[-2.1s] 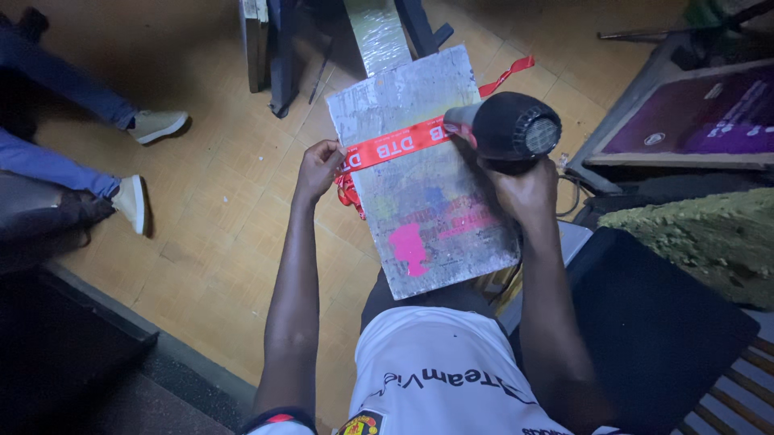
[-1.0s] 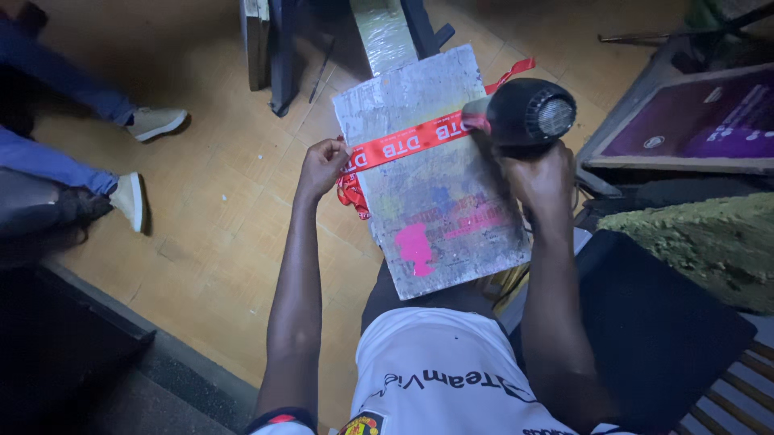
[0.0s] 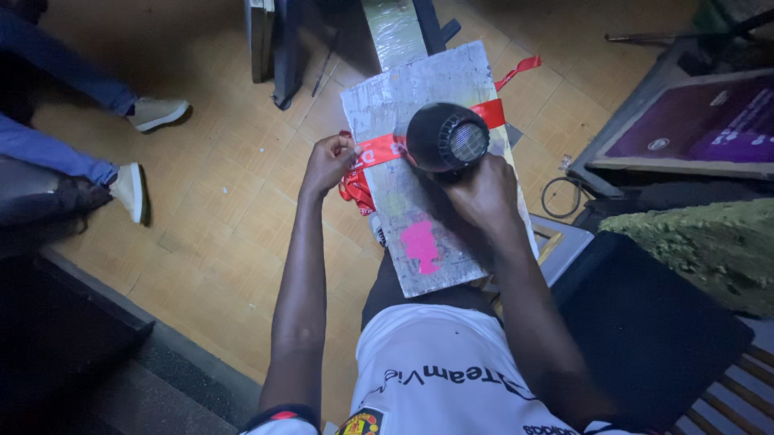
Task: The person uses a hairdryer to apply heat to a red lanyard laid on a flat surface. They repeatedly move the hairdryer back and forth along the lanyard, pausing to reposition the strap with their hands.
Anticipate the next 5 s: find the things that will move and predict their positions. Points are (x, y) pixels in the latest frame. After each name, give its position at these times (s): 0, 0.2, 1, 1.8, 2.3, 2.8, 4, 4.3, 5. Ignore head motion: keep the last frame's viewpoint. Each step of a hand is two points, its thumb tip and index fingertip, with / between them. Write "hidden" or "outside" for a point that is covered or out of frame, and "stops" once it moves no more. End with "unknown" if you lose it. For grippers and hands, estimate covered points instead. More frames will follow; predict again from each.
black hairdryer: (445, 140) (435, 148) (444, 145) (383, 162) (402, 168) (449, 152) (534, 122) (530, 133) (532, 136)
red printed lanyard: (389, 147) (381, 149) (386, 151) (349, 171) (359, 163) (381, 156) (411, 146) (415, 144) (421, 141)
left hand: (362, 150)/(357, 150) (363, 152)/(359, 149) (358, 146)/(360, 148) (332, 130)/(359, 148) (326, 126)/(356, 147) (306, 122)/(355, 143) (362, 151)/(361, 152) (385, 162)/(363, 157) (402, 149)/(378, 132)
right hand: (443, 169)/(457, 175) (446, 175)/(454, 180) (450, 178)/(456, 184) (396, 193)/(402, 193) (405, 201)/(414, 203) (441, 185)/(455, 187) (516, 161)/(526, 156) (510, 171)/(521, 170) (509, 170)/(525, 166)

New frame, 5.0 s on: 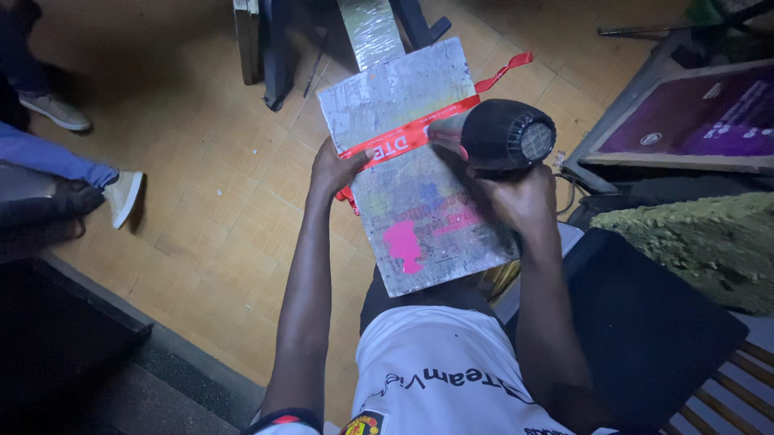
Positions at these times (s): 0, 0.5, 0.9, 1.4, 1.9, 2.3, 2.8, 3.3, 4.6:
black hairdryer: (501, 137) (457, 164) (440, 188) stops
left hand: (376, 151)/(354, 134) (359, 159)/(343, 162) (355, 158)/(338, 160) (362, 159)/(363, 157) (325, 154)/(327, 152) (388, 149)/(388, 144) (352, 159)/(346, 153) (328, 156)/(326, 160) (339, 157)/(339, 160)
right hand: (477, 171)/(495, 167) (440, 192)/(446, 200) (424, 216)/(428, 224) (408, 174)/(403, 158) (437, 129)/(436, 128) (404, 140)/(403, 142) (437, 128)/(438, 128) (481, 98)/(478, 93) (482, 98)/(477, 91)

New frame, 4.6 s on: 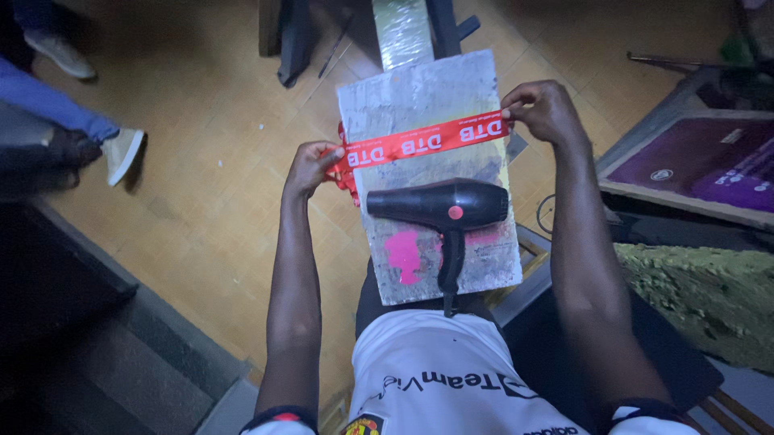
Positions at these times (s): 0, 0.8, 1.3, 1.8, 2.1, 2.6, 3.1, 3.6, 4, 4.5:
black hairdryer: (447, 208) (449, 203) (449, 191) (392, 168) (389, 174) (407, 170) (400, 166) (383, 163) (443, 158) (472, 161)
red printed lanyard: (418, 143) (420, 140) (413, 138) (355, 153) (356, 152) (366, 153) (363, 153) (351, 157) (381, 150) (394, 147)
left hand: (349, 153)/(348, 156) (348, 149)/(348, 152) (337, 144)/(339, 148) (335, 149)/(336, 155) (337, 149)/(338, 154) (334, 152)/(333, 160) (342, 157)/(339, 155) (341, 156)/(340, 156) (349, 156)/(341, 151) (353, 159)/(340, 147)
right hand: (504, 114)/(499, 107) (442, 240)/(460, 240) (430, 224)/(444, 208) (384, 205)/(402, 195) (391, 209)/(400, 205) (406, 207)/(419, 210) (402, 201)/(418, 203) (386, 195)/(398, 196) (431, 198)/(451, 195) (453, 198)/(476, 197)

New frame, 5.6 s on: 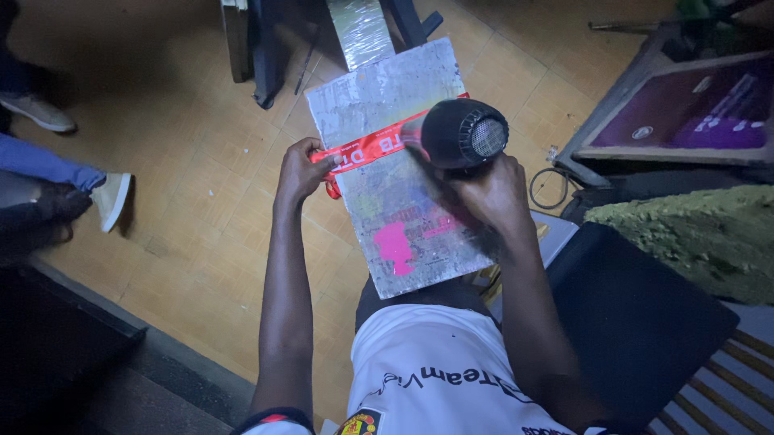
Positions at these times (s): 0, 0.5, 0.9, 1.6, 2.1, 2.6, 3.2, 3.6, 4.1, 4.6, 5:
black hairdryer: (461, 135) (523, 116) (528, 115) (500, 128) (442, 140) (372, 168) (460, 149) (423, 174) (423, 180) stops
red printed lanyard: (383, 143) (388, 137) (386, 136) (387, 138) (370, 149) (403, 131) (373, 150) (388, 142) (391, 141) (391, 141) (365, 151)
left hand: (341, 160)/(329, 152) (335, 160)/(329, 154) (326, 155)/(327, 151) (325, 152)/(328, 153) (313, 146)/(327, 160) (320, 147)/(330, 161) (323, 152)/(322, 174) (328, 158)/(325, 168) (334, 173)/(333, 170) (333, 167)/(335, 164) (311, 167)/(310, 163)
right hand: (447, 172)/(469, 163) (499, 155)/(513, 166) (499, 153)/(511, 165) (483, 159)/(509, 159) (435, 174)/(456, 167) (382, 197)/(390, 196) (426, 181)/(442, 183) (411, 211)/(416, 214) (414, 217)/(435, 223) (414, 169)/(417, 174) (417, 136)/(419, 130)

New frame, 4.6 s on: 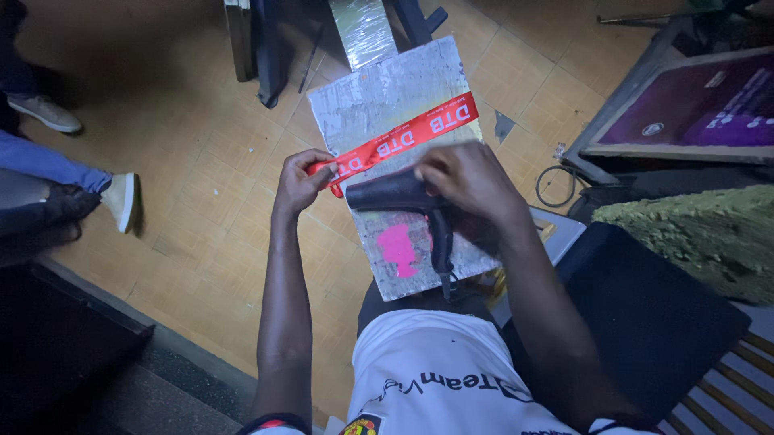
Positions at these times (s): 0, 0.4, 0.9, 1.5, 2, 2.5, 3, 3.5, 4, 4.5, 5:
black hairdryer: (423, 191) (423, 191) (423, 191) (423, 191) (423, 191) (423, 191) (423, 191) (431, 180) (478, 166) (498, 118) (478, 122)
red printed lanyard: (394, 141) (367, 152) (385, 143) (394, 135) (394, 133) (397, 133) (396, 134) (398, 127) (393, 130) (389, 135) (379, 139)
left hand: (336, 169)/(338, 164) (313, 169)/(313, 164) (384, 144)/(384, 136) (310, 157)/(312, 161) (316, 155)/(315, 162) (321, 156)/(322, 163) (323, 157)/(324, 158) (333, 154)/(331, 158) (330, 151)/(327, 153) (329, 158)/(327, 157) (326, 157)/(325, 160)
right hand: (417, 171)/(421, 175) (420, 136)/(422, 129) (392, 133)/(391, 136) (487, 100)/(475, 97) (477, 89)/(477, 88) (476, 90)/(477, 91) (463, 194)/(468, 210) (431, 215)/(454, 210) (454, 199)/(461, 201) (477, 161)/(491, 154) (447, 174)/(465, 159)

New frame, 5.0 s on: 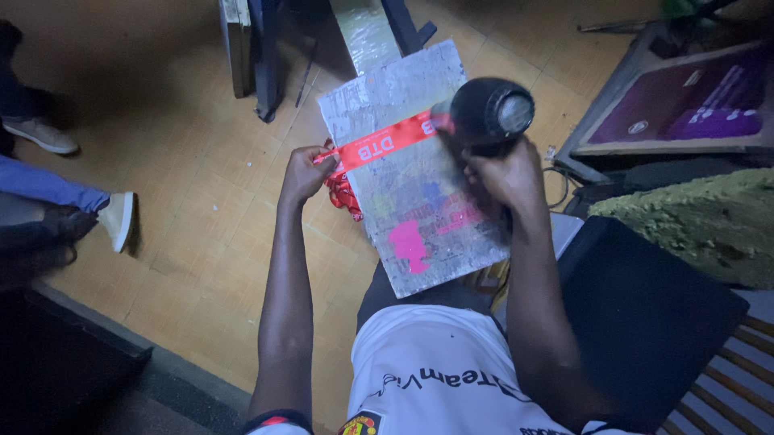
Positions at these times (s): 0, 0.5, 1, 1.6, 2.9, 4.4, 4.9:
black hairdryer: (489, 115) (472, 114) (459, 128) (407, 135) (411, 143) (503, 121) (513, 126)
red printed lanyard: (387, 141) (383, 144) (381, 145) (362, 153) (357, 155) (397, 141) (403, 136)
right hand: (461, 165)/(476, 152) (454, 161)/(475, 145) (449, 170)/(467, 158) (401, 183)/(414, 165) (403, 187)/(408, 189) (481, 167)/(496, 154) (499, 164)/(513, 157)

